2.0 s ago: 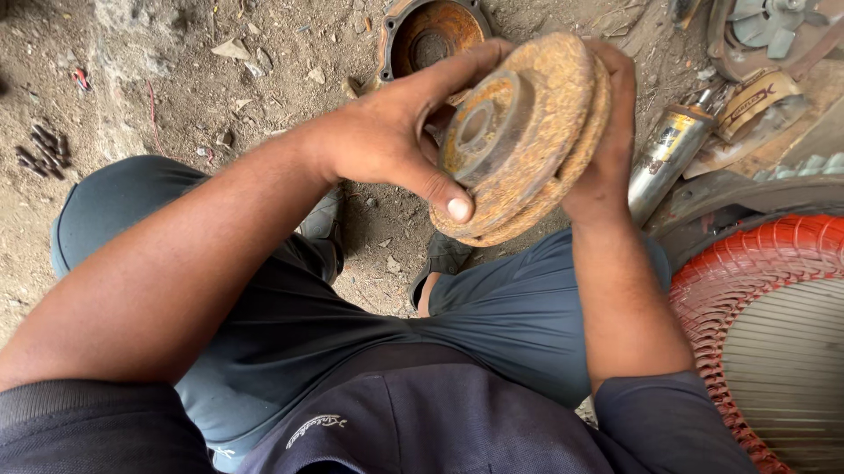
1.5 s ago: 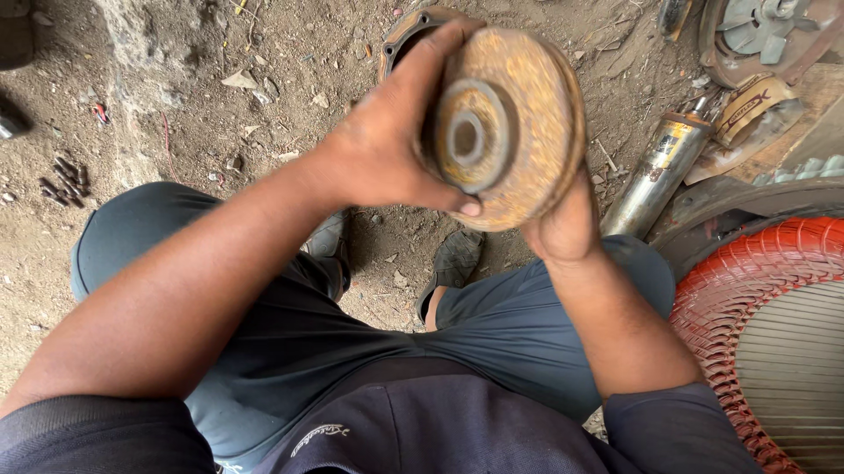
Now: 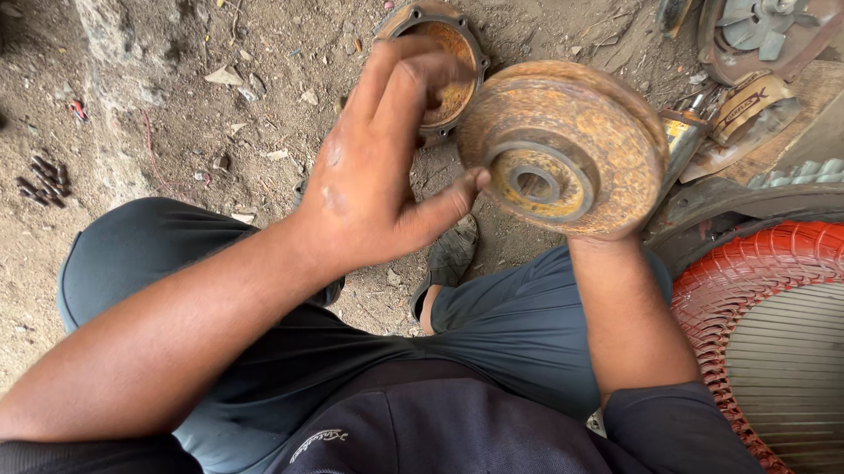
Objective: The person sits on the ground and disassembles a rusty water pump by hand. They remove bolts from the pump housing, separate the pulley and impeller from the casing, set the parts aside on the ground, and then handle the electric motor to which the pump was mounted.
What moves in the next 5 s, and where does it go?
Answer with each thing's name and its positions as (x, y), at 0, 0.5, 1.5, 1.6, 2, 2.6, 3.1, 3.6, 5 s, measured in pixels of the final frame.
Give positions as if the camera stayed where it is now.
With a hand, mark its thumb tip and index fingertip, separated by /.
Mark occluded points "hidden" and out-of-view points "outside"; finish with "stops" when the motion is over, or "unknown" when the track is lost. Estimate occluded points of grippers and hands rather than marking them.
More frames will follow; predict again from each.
rusty round pump impeller: (562, 150) (563, 140) (527, 171) (531, 172) (534, 166) (550, 137) (545, 114) (471, 188) (454, 234)
left hand: (474, 178)/(460, 81) (494, 292)/(517, 166) (497, 286)/(495, 180) (500, 282)/(496, 180) (510, 281)/(513, 189) (484, 254)/(470, 223) (461, 291)/(432, 270) (450, 334)/(423, 271) (413, 333)/(408, 307)
right hand: (645, 142)/(594, 86) (645, 147)/(593, 81) (586, 175)/(566, 101) (586, 175)/(571, 102) (600, 169)/(565, 101) (612, 135)/(584, 81) (597, 109)/(565, 81) (500, 167)/(471, 158) (457, 206)/(429, 197)

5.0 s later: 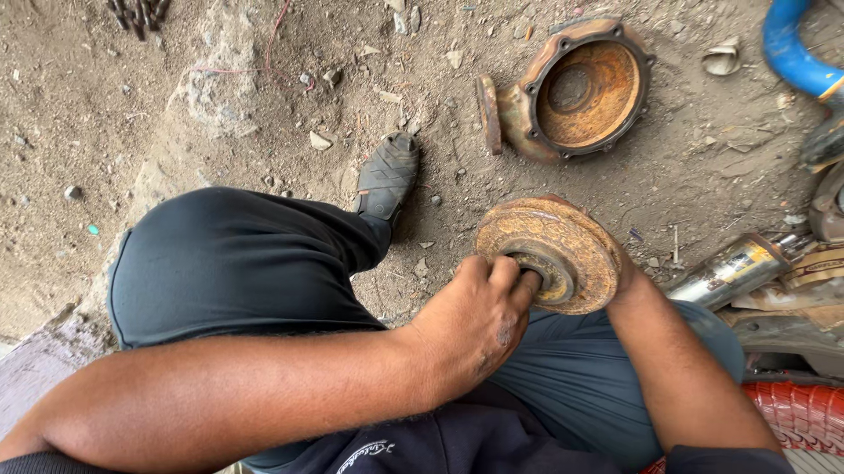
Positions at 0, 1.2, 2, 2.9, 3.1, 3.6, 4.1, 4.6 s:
rusty round pump impeller: (549, 255) (569, 262) (560, 271) (581, 209) (582, 200) (643, 237) (676, 257) (682, 264)
left hand: (496, 337)/(495, 307) (527, 352)/(529, 322) (509, 352)/(509, 320) (538, 229)/(540, 181) (573, 140)/(545, 63) (643, 86)/(610, 71) (646, 108)/(605, 101) (625, 247)/(617, 199)
right hand: (573, 230)/(537, 208) (597, 216)/(535, 219) (560, 231)/(516, 226) (610, 175)/(576, 154) (629, 161)/(594, 137) (716, 187)/(672, 148) (733, 253)/(702, 213) (744, 257)/(709, 214)

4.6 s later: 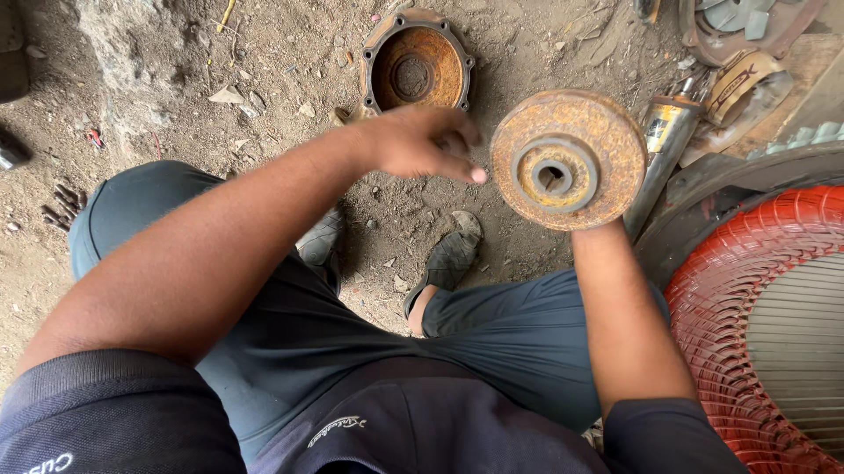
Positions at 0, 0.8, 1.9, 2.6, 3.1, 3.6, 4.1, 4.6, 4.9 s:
rusty round pump impeller: (567, 159) (546, 149) (526, 143) (520, 139) (444, 104) (474, 57) (495, 16) (481, 22) (462, 28)
left hand: (480, 179)/(472, 142) (500, 197)/(478, 149) (490, 191)/(462, 149) (482, 169)/(456, 161) (435, 126)/(407, 136) (480, 78)/(442, 74) outside (440, 16)/outside (430, 18)/outside
right hand: (605, 126)/(564, 107) (582, 95)/(530, 84) (566, 94)/(510, 91) (576, 90)/(527, 86) (477, 137)/(493, 74) (467, 105)/(498, 11) (578, 24)/outside (585, 0)/outside (542, 5)/outside

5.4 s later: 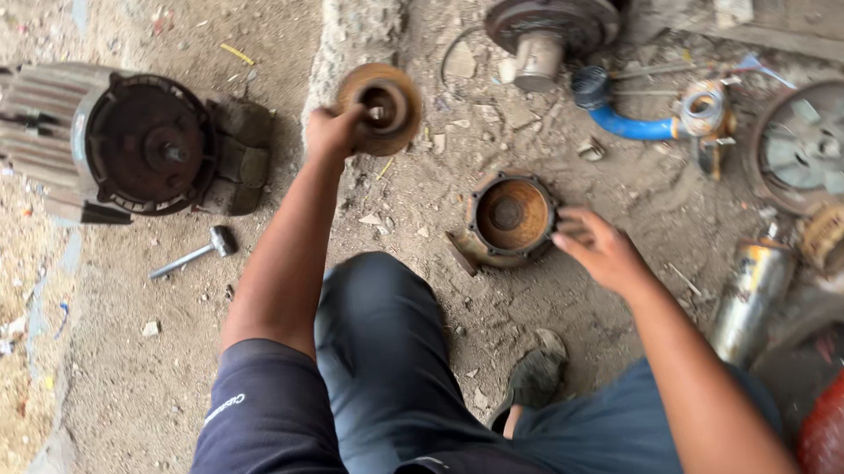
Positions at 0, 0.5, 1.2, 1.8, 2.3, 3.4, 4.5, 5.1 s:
rusty round pump impeller: (378, 109) (327, 124) (325, 130) (324, 139) stops
rusty pump casing with flanges: (508, 221) (508, 221) (508, 221) (508, 221) (507, 213) (571, 248) (578, 239) (545, 265)
left hand: (366, 110)/(341, 116) (316, 123)/(303, 145) (323, 122)/(286, 136) (474, 338)/(465, 303) (464, 251)/(437, 235) (670, 311)/(681, 277) (507, 206)/(542, 208) (538, 244)/(482, 221)
right hand: (560, 239)/(564, 212) (552, 266)/(550, 242) (549, 293)/(553, 267) (447, 282)/(483, 223) (484, 234)/(496, 206) (693, 265)/(644, 225) (651, 252)/(621, 227) (553, 264)/(542, 259)

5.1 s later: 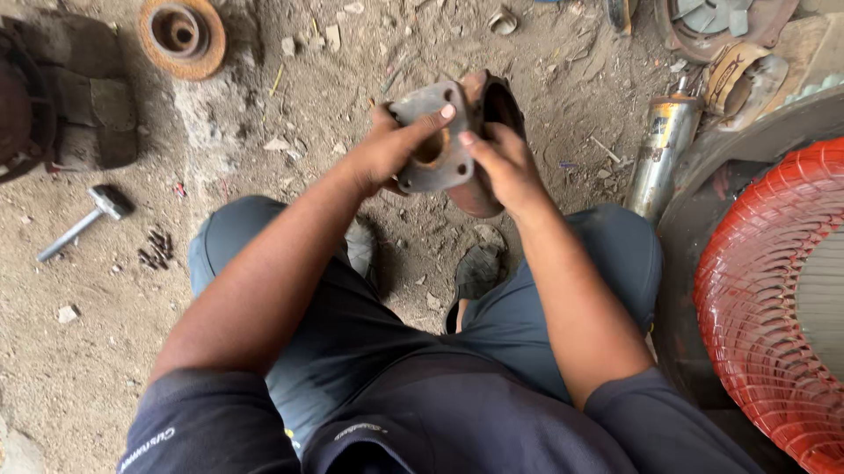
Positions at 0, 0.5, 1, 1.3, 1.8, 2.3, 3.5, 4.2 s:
rusty pump casing with flanges: (464, 142) (443, 139) (458, 138) (466, 119) (483, 121) (474, 137) (488, 109) (473, 117)
left hand: (448, 115)/(393, 106) (419, 138)/(334, 131) (415, 168)/(393, 173) (414, 161)/(405, 163) (369, 161)/(367, 127) (332, 100)/(368, 64) (324, 49)/(374, 56) (331, 54)/(372, 59)
right hand: (469, 137)/(459, 135) (397, 173)/(424, 144) (398, 197)/(428, 156) (551, 74)/(571, 69) (601, 76)/(571, 83) (601, 193)/(611, 125) (598, 110)/(586, 91) (535, 111)/(509, 113)

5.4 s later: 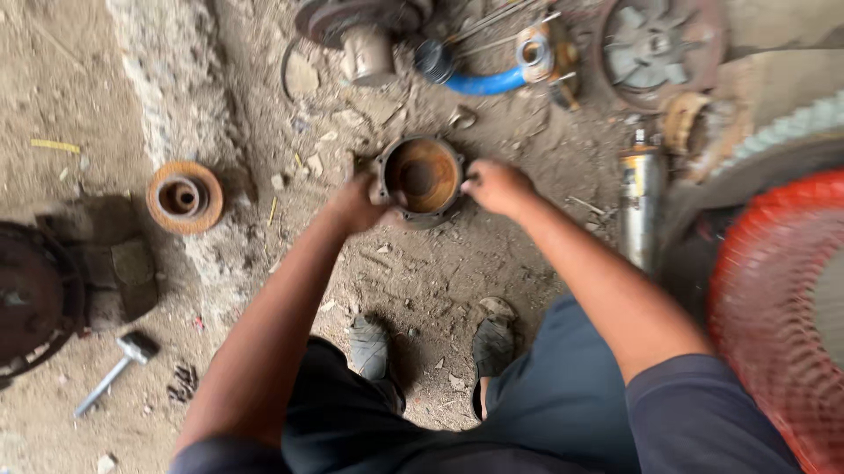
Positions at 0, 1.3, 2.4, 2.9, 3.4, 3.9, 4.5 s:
left hand: (418, 195)/(379, 163) (357, 215)/(333, 202) (359, 197)/(337, 189) (361, 197)/(331, 184) (355, 202)/(332, 186) (349, 211)/(327, 192) (348, 204)/(327, 193)
right hand: (457, 184)/(466, 170) (439, 253)/(445, 227) (456, 257)/(462, 230) (484, 242)/(490, 215) (470, 249)/(474, 222) (456, 262)/(460, 230) (454, 276)/(458, 241)

